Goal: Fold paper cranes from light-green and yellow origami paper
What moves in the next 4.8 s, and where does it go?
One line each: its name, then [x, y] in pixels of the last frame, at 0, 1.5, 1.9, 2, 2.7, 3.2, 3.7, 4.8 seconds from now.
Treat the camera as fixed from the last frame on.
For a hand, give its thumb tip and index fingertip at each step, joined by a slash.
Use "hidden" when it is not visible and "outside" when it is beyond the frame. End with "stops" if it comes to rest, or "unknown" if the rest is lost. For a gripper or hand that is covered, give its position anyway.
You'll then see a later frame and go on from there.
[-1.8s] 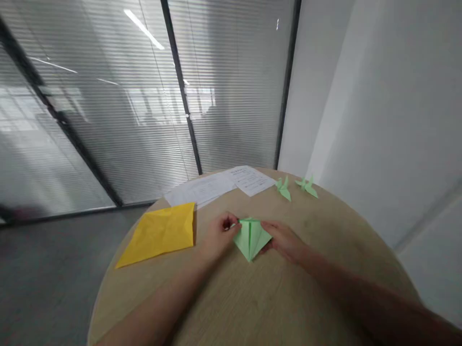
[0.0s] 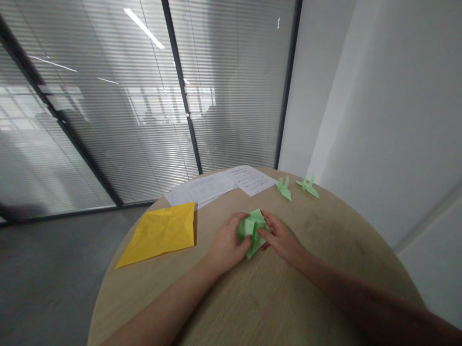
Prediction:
partly folded light-green origami paper: [253, 232] [251, 234] [261, 239] [260, 238] [260, 241] [263, 244] stops
left hand: [248, 238]/[250, 218] [237, 231]/[248, 223] [248, 228]/[259, 227] [248, 228]/[257, 225] [248, 226]/[255, 224] [254, 234]/[263, 229] [255, 235]/[262, 231] [251, 233]/[258, 231]
right hand: [255, 230]/[255, 212] [258, 234]/[256, 222] [260, 225]/[259, 226] [259, 224]/[259, 226] [258, 229]/[259, 223] [262, 227]/[261, 224] [266, 219]/[265, 225] [265, 222]/[265, 221]

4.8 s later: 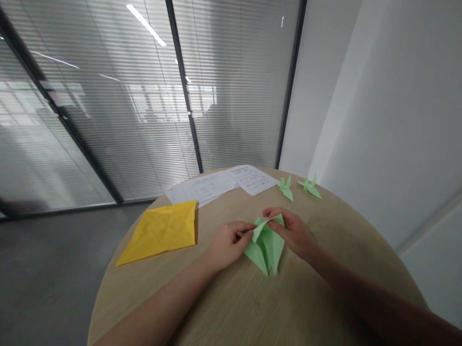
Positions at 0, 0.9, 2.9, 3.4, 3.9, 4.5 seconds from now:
partly folded light-green origami paper: [266, 244] [252, 232] [254, 266] [253, 265] [253, 266] [254, 245]
left hand: [253, 232]/[259, 230] [242, 221]/[245, 223] [249, 223]/[247, 226] [244, 218]/[244, 223] [243, 216]/[244, 218] [251, 230]/[249, 224]
right hand: [267, 222]/[266, 220] [264, 220]/[257, 214] [250, 250]/[252, 258] [249, 249]/[253, 260] [249, 247]/[255, 259] [254, 236]/[251, 236]

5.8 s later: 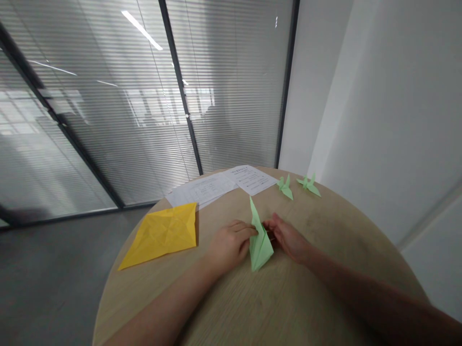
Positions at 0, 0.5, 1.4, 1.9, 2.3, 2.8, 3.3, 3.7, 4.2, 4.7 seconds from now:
partly folded light-green origami paper: [259, 240] [250, 232] [252, 231] [253, 235] [250, 234] [251, 233] [251, 236] [256, 231] [259, 227] [256, 232]
left hand: [248, 239]/[260, 238] [244, 217]/[248, 220] [250, 224]/[251, 228] [250, 229]/[251, 227] [250, 227]/[250, 227] [255, 228]/[253, 231] [254, 230]/[254, 233] [249, 222]/[248, 215] [252, 228]/[254, 219] [254, 228]/[250, 218]

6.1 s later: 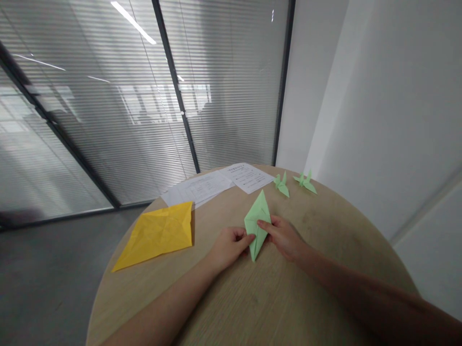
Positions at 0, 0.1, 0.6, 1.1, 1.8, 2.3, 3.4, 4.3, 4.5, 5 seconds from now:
partly folded light-green origami paper: [258, 223] [259, 222] [263, 215] [261, 216] [262, 217] [255, 231] [252, 228] stops
left hand: [256, 235]/[249, 250] [257, 238]/[250, 253] [254, 251]/[251, 258] [264, 244]/[255, 256] [245, 228]/[244, 234] [247, 231]/[250, 220] [246, 226]/[248, 227] [252, 230]/[250, 235] [252, 230]/[251, 238] [246, 225]/[245, 236]
right hand: [256, 222]/[256, 227] [257, 219]/[258, 225] [263, 213]/[261, 218] [260, 215]/[260, 222] [261, 215]/[259, 220] [252, 228]/[254, 233] [257, 227]/[254, 228] [253, 226]/[253, 233] [252, 228]/[254, 235] [255, 225]/[253, 232]

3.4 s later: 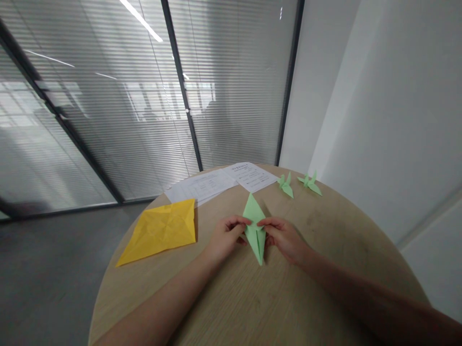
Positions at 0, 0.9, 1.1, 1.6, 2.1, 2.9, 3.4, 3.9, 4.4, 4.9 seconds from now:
left hand: [249, 225]/[251, 226] [255, 230]/[253, 234] [255, 229]/[253, 237] [249, 224]/[248, 235] [247, 225]/[244, 235] [242, 219]/[240, 229] [242, 217]/[238, 215] [247, 226]/[248, 215] [247, 220]/[243, 215] [244, 218]/[246, 215]
right hand: [260, 227]/[256, 227] [256, 226]/[256, 232] [255, 227]/[256, 234] [258, 224]/[255, 231] [257, 226]/[254, 234] [258, 224]/[256, 232] [261, 220]/[257, 227] [262, 217]/[256, 225] [261, 219]/[259, 227] [257, 229]/[256, 209]

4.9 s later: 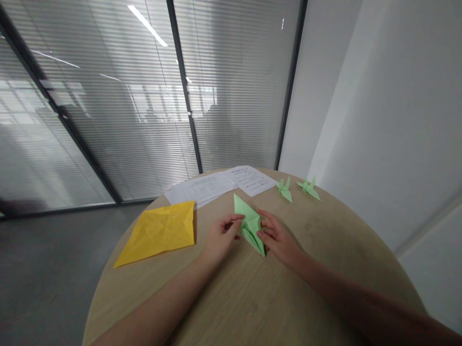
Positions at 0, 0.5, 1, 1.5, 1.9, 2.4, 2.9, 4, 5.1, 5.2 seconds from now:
partly folded light-green origami paper: [250, 224] [249, 222] [251, 224] [252, 222] [252, 223] [252, 226] [250, 231] [256, 240] [260, 244] [258, 240]
left hand: [243, 221]/[245, 219] [249, 228]/[245, 217] [242, 236]/[245, 216] [240, 235]/[247, 215] [238, 228]/[243, 213] [239, 230]/[243, 213] [240, 223]/[245, 222] [249, 229]/[249, 213] [251, 234]/[254, 217] [251, 229]/[252, 217]
right hand: [255, 233]/[255, 212] [256, 231]/[254, 215] [260, 226]/[257, 214] [265, 221]/[261, 212] [263, 227]/[259, 213] [262, 226]/[262, 217] [257, 230]/[260, 228] [260, 225]/[257, 224] [275, 210]/[270, 214] [274, 211]/[270, 212]

